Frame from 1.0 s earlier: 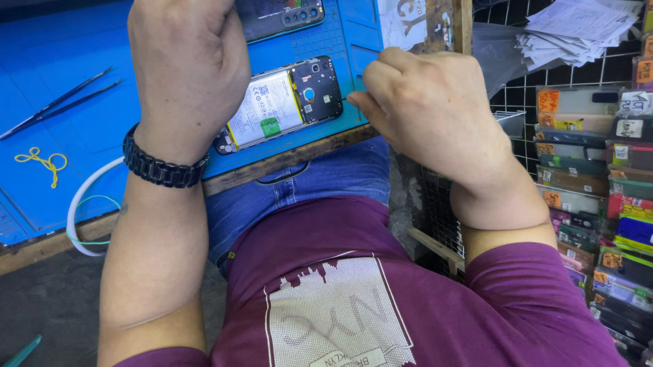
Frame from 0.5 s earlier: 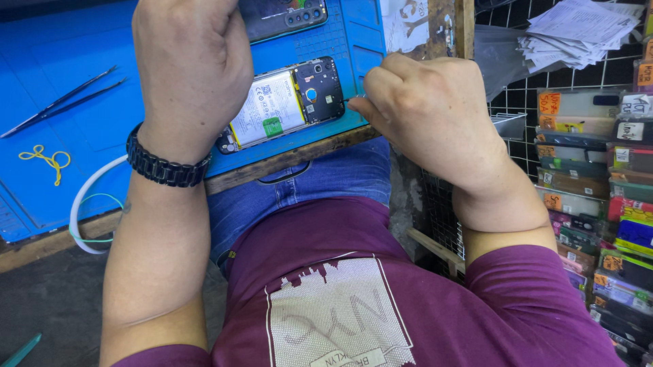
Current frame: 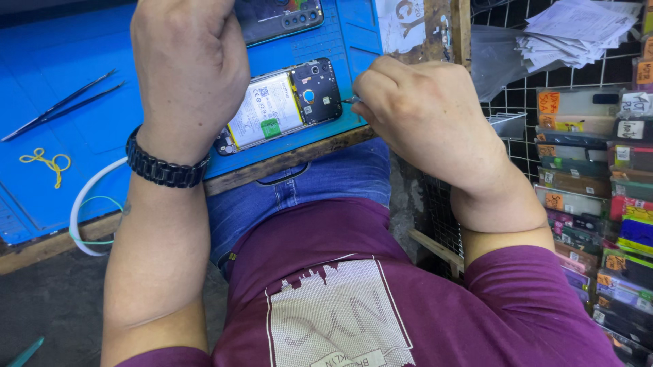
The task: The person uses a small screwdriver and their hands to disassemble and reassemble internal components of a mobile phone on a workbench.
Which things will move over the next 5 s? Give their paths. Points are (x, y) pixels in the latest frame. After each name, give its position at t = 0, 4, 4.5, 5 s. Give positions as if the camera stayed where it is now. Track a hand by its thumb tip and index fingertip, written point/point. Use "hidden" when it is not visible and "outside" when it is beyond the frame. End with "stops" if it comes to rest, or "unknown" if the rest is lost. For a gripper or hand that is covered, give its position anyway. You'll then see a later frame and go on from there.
right hand: (354, 106)/(374, 98) outside outside outside

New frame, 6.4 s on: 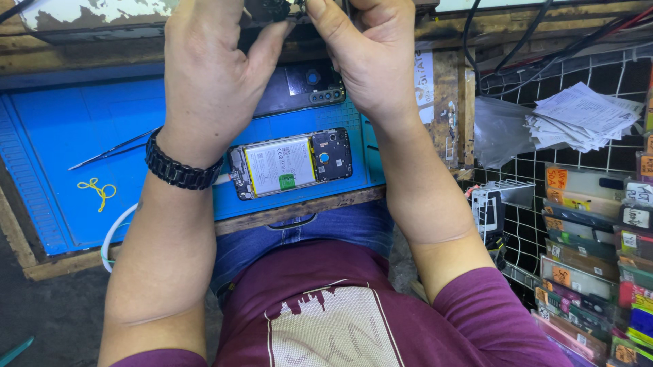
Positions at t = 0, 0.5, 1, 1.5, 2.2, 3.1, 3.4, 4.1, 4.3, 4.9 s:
left hand: (277, 35)/outside (282, 35)/outside (278, 36)/outside (282, 37)/outside (279, 31)/outside (272, 21)/outside (272, 22)/outside (266, 21)/outside (265, 19)/outside (272, 19)/(276, 3)
right hand: (314, 1)/(308, 9) (303, 9)/outside (304, 8)/outside (308, 6)/outside outside/(311, 3) outside/(311, 2) (305, 9)/outside (298, 14)/outside (296, 16)/outside outside/(311, 8)

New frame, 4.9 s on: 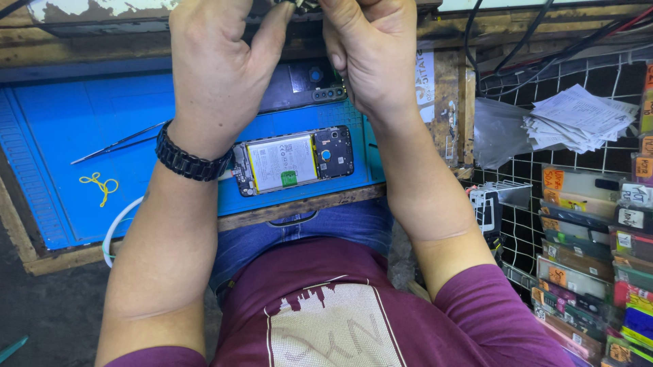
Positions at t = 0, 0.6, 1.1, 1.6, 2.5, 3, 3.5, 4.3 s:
left hand: (280, 14)/outside (269, 4)/outside (263, 7)/outside (265, 7)/outside (276, 4)/outside (281, 9)/outside (284, 20)/(292, 14) (289, 0)/outside
right hand: outside/(318, 4) outside/(312, 0) (309, 7)/(306, 12) (310, 6)/(308, 6) (308, 9)/(310, 9) (311, 0)/(310, 4) (316, 1)/(311, 14) outside/(312, 4)

